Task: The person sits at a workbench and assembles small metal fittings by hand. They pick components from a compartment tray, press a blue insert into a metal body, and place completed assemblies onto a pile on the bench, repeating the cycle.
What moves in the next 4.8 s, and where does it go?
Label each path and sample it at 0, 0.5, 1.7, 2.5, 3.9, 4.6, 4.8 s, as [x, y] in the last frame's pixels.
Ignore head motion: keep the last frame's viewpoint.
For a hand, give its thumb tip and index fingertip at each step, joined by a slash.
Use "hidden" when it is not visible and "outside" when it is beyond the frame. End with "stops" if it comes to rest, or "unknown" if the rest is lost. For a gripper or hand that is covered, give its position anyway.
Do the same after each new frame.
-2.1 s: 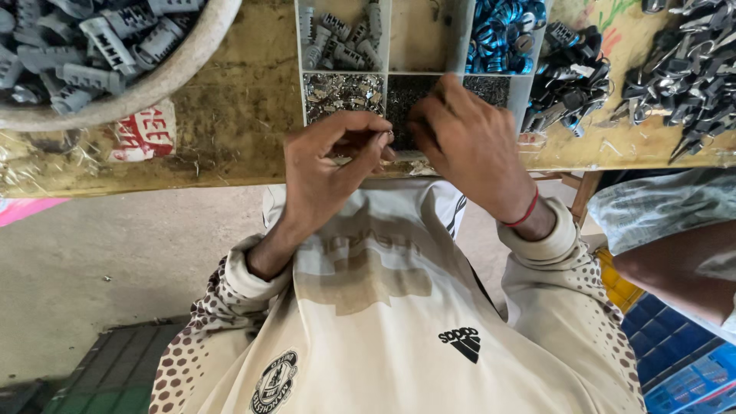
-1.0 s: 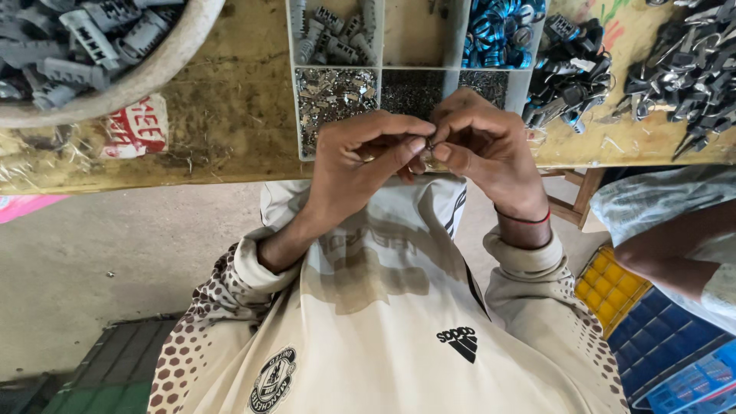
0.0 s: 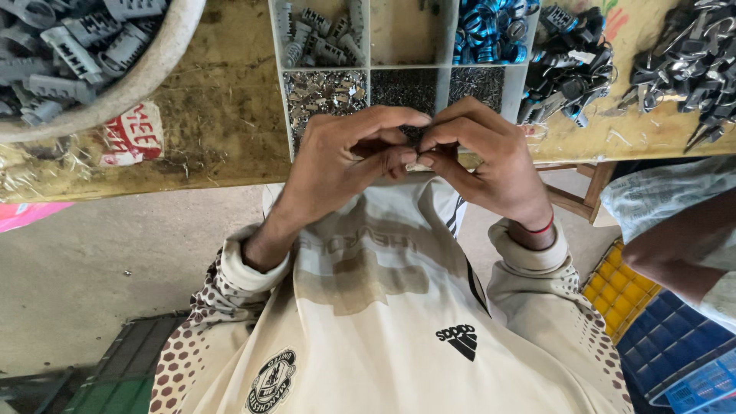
small silver metal plate: [417, 154] [416, 148] hidden [426, 155] [361, 132] [372, 142] [373, 142]
left hand: [408, 156]/[419, 122] [410, 149]/[412, 142] [384, 118]/[389, 111] [413, 154]/[421, 150] [354, 128]/[358, 126] [367, 142]/[368, 138] [366, 140]/[368, 138]
right hand: [424, 158]/[427, 142] [426, 146]/[427, 115] [469, 129]/[477, 120] [431, 167]/[440, 154] [405, 146]/[398, 138] [458, 115]/[455, 128] [459, 114]/[451, 126]

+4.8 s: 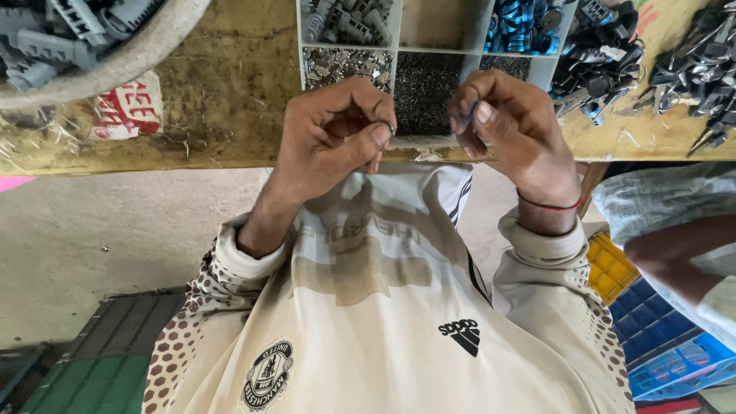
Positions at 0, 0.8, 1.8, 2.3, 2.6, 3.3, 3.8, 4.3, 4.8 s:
right hand: [483, 105]/[471, 117] [408, 137]/[407, 122] [455, 105]/[457, 98] [485, 102]/[479, 112] [457, 106]/[461, 101] [458, 110]/[463, 108] [510, 111]/[492, 117] [493, 105]/[485, 111] [484, 96]/[482, 95]

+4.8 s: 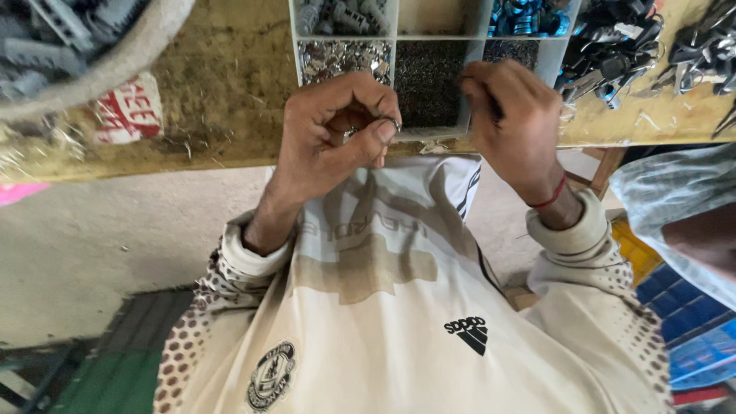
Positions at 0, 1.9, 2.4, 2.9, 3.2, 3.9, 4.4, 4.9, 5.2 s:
small silver metal plate: [397, 125] [402, 143] [400, 143] [397, 144] [423, 163] [431, 152] [424, 152] hidden hidden
left hand: [389, 122]/[389, 121] [397, 144]/[404, 138] [392, 144]/[398, 138] [390, 144]/[396, 140] [412, 162]/[418, 158] [425, 158]/[414, 155] [416, 160]/[404, 160] [433, 156]/[429, 136] [419, 143]/[428, 139]
right hand: [490, 83]/[488, 82] [448, 14]/[451, 10] outside [473, 60]/[498, 28] [439, 165]/[448, 142] [444, 146]/[440, 124] [442, 147]/[434, 134] [438, 152]/[444, 122] [527, 25]/[542, 13]

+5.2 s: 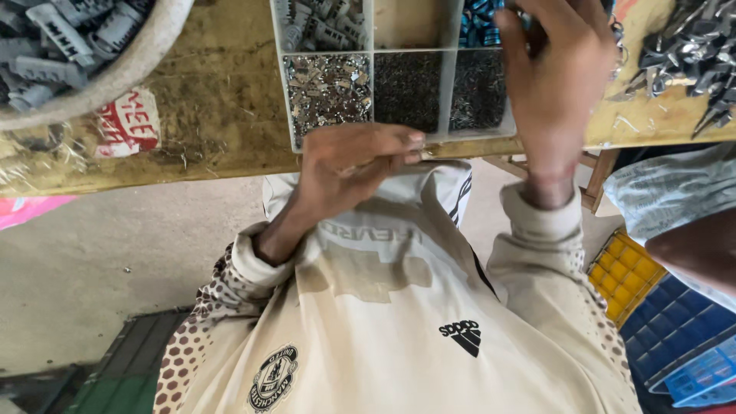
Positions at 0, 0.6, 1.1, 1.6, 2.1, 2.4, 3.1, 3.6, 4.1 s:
gray slotted lock cylinder: [419, 149] [415, 135] [423, 164] [416, 164] [400, 140] [400, 142] [414, 150] [474, 152] hidden
shiny blue cap: hidden [486, 93] [433, 162] [429, 166] [413, 139] [414, 143] [426, 151] [483, 153] hidden
wire bunch of keys and lock cylinders: [578, 50] [578, 50] [578, 50] [578, 50] [567, 58] [591, 67] [606, 84] [539, 126] [602, 153]
left hand: [404, 150]/[412, 146] [403, 144]/[411, 148] [408, 190]/[416, 172] [427, 174]/[429, 150] [412, 150]/[417, 123] [411, 152]/[416, 125] [423, 161]/[433, 136] [466, 161]/[487, 135] [493, 175]/[506, 111]
right hand: [498, 38]/[510, 26] [496, 99]/[491, 76] [447, 170]/[444, 147] [550, 92]/[566, 72] [585, 57]/[604, 47] [645, 81]/[671, 74] [687, 58]/[697, 55] [519, 150]/[547, 126] [663, 129]/[727, 88]

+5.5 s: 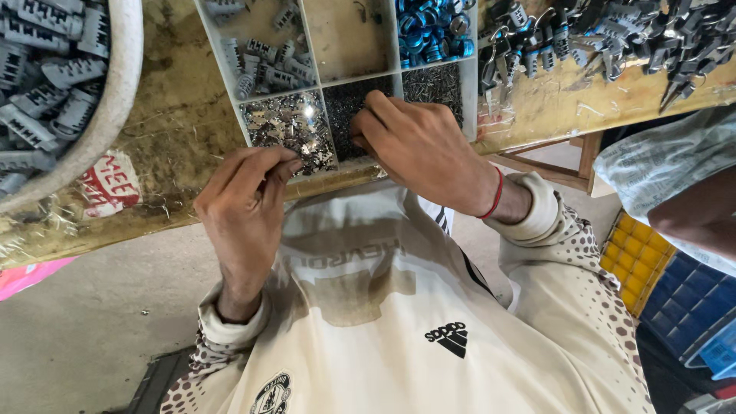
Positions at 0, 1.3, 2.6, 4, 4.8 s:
small silver metal plate: hidden [326, 135] [389, 149] [384, 157] [379, 148]
left hand: [290, 162]/[286, 152] [316, 142]/[316, 131] [375, 157]/[376, 139] stops
right hand: [363, 142]/[370, 128] [487, 167]/[483, 159] [402, 149]/[397, 143] [398, 158]/[393, 148] [448, 122]/[451, 113]

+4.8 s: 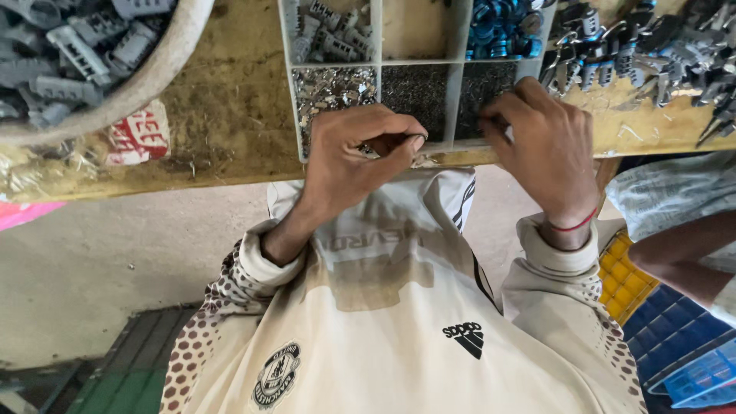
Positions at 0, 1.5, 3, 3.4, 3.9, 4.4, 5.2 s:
small silver metal plate: [421, 138] [437, 159] [428, 151] hidden hidden hidden hidden
gray slotted lock cylinder: hidden hidden [441, 139] [428, 150] [431, 159] [435, 155] [434, 137]
left hand: [413, 143]/[419, 132] [420, 163]/[428, 151] [420, 155]/[415, 155] [417, 149]/[416, 150] [426, 165]/[425, 160] [416, 159]/[421, 157] [414, 157]/[424, 150]
right hand: [490, 122]/[495, 114] [435, 157]/[460, 144] [454, 134]/[445, 121] [454, 149]/[432, 138] outside outside [501, 122]/[508, 98]

